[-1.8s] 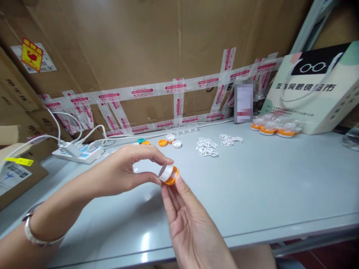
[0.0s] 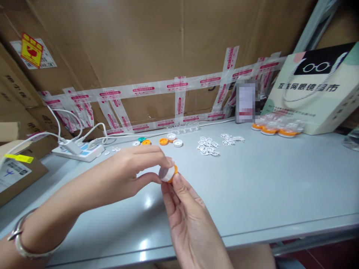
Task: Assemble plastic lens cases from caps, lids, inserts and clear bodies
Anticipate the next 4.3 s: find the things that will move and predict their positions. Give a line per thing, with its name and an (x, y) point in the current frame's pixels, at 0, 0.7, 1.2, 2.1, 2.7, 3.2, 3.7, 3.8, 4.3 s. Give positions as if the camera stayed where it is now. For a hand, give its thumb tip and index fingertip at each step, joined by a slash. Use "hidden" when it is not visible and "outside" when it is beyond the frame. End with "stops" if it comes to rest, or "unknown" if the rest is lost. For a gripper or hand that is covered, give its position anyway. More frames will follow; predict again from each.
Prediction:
left hand: (161, 175)/(171, 173) (161, 175)/(171, 179) (163, 177)/(176, 175) (168, 181)/(176, 176) (171, 180)/(179, 176) (167, 179)/(178, 180) (168, 180)/(178, 176) (169, 181)/(178, 172) (169, 180)/(174, 175)

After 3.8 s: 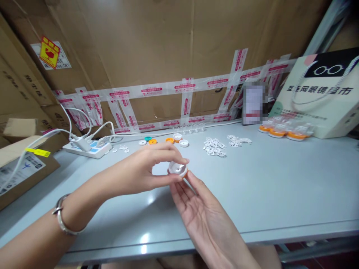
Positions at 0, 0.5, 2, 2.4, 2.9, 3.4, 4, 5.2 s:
orange cap: (181, 173) (175, 175) (172, 168) stops
white round lid: (177, 170) (175, 171) (172, 164) stops
white lens holder insert: hidden hidden (171, 131) (174, 139) (176, 151) (178, 157) (177, 159) (170, 156)
white lens basket piece: hidden hidden hidden hidden hidden (208, 135) (186, 146) (172, 155)
left hand: (180, 177)/(188, 169) (178, 178)/(182, 173) (168, 140)/(167, 137) (167, 145)/(171, 145) (166, 155)/(170, 156) (171, 161)/(174, 162) (172, 161)/(174, 161) (170, 159)/(163, 151)
right hand: (189, 169)/(184, 165) (183, 172)/(182, 166) (165, 133)/(173, 133) (203, 137)/(209, 138) (214, 150)/(218, 148) (209, 139)/(207, 137) (185, 148)/(187, 145) (178, 160)/(170, 162)

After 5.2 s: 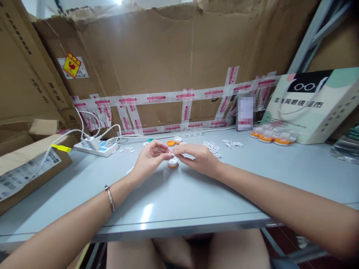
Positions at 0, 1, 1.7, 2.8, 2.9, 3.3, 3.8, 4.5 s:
white lens holder insert: (172, 153) (173, 158) (177, 157) (174, 154) (174, 154) (174, 155) (178, 145) (176, 152)
white lens basket piece: hidden (205, 151) (190, 147) (174, 153) (175, 153) (175, 155) hidden hidden
left hand: (172, 156)/(166, 150) (172, 157)/(168, 159) (175, 157)/(171, 158) (174, 152)/(170, 153) (174, 152)/(169, 153) (174, 153)/(170, 154) (176, 164)/(173, 156) (180, 163)/(176, 152)
right hand: (178, 156)/(172, 158) (206, 155)/(209, 151) (189, 147)/(189, 147) (180, 157)/(175, 155) (180, 158)/(175, 157) (181, 160)/(174, 162) (181, 149)/(174, 145) (178, 154)/(177, 154)

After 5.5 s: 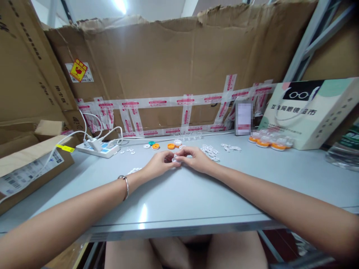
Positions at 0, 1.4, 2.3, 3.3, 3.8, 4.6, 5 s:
white round lid: (176, 161) (177, 160) (176, 153) (177, 152) (175, 149) (175, 152) (173, 151)
white lens holder insert: (176, 157) hidden hidden (179, 146) (177, 141) (178, 146) (176, 145)
clear case body: hidden (177, 150) (178, 146) (180, 144) (177, 140) (178, 145) (177, 144)
left hand: (181, 164)/(178, 161) (181, 166)/(177, 158) (181, 157)/(175, 150) (181, 155)/(179, 152) (178, 149)/(177, 149) (183, 155)/(171, 154) (182, 153)/(169, 153)
right hand: (176, 159)/(175, 159) (177, 157)/(173, 151) (177, 149)/(174, 146) (178, 146)/(179, 143) (183, 134)/(176, 136) (173, 148)/(182, 144) (173, 147)/(181, 142)

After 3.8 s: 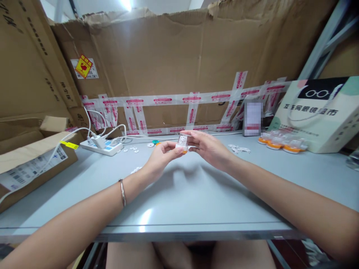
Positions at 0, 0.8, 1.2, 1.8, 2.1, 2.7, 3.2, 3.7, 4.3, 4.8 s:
orange cap: (182, 152) (178, 154) (176, 154) (176, 155) (196, 138) (257, 144) stops
white round lid: (181, 148) (180, 151) (178, 151) (178, 152) (197, 135) (257, 142) stops
white lens holder insert: (183, 140) (184, 145) (182, 144) (182, 145) (201, 130) hidden hidden hidden hidden hidden
clear case body: (183, 139) (184, 144) (183, 143) (182, 145) (201, 129) (256, 137) hidden hidden hidden hidden
orange cap: (159, 145) (159, 145) (159, 145) (159, 145) (159, 145) (159, 145) (159, 145) (159, 145) (185, 157) (187, 165)
left hand: (184, 148)/(183, 149) (189, 154)/(176, 154) (188, 153)/(175, 152) (189, 158)/(175, 153) (162, 149)/(159, 146) (136, 151)/(140, 152) (177, 162)/(181, 164) (160, 146)/(161, 145) (178, 154)/(181, 160) (178, 158)/(181, 159)
right hand: (190, 132)/(182, 134) (179, 147)/(188, 143) (179, 146)/(187, 141) (178, 150)/(179, 141) (198, 131)/(200, 125) (249, 140)/(252, 134) (251, 136)/(254, 129) (226, 124)/(228, 122) (215, 127)/(215, 127) (210, 131)/(210, 131)

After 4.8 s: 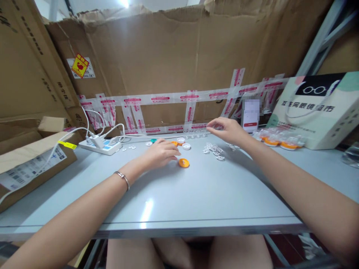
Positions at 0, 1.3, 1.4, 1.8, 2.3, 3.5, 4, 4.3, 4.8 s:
orange cap: (184, 163) (176, 164) (176, 164) (176, 164) (176, 164) (175, 163) (175, 163) (176, 161) (177, 159)
small white gear: hidden hidden hidden hidden (125, 159) (175, 159) (176, 160) (175, 159) (176, 156)
left hand: (175, 156)/(179, 158) (150, 165)/(151, 164) (149, 164)/(151, 165) (144, 155)/(145, 155) (122, 162)/(123, 163) (173, 159)/(174, 161) (173, 162)/(175, 166) (172, 162)/(176, 164) (172, 159)/(178, 161)
right hand: (207, 129)/(207, 129) (175, 171)/(174, 161) (176, 171)/(174, 162) (178, 171)/(174, 162) (177, 170)/(174, 163) (174, 167)/(173, 162) (174, 167)/(173, 161) (177, 166)/(174, 160) (178, 162)/(177, 160)

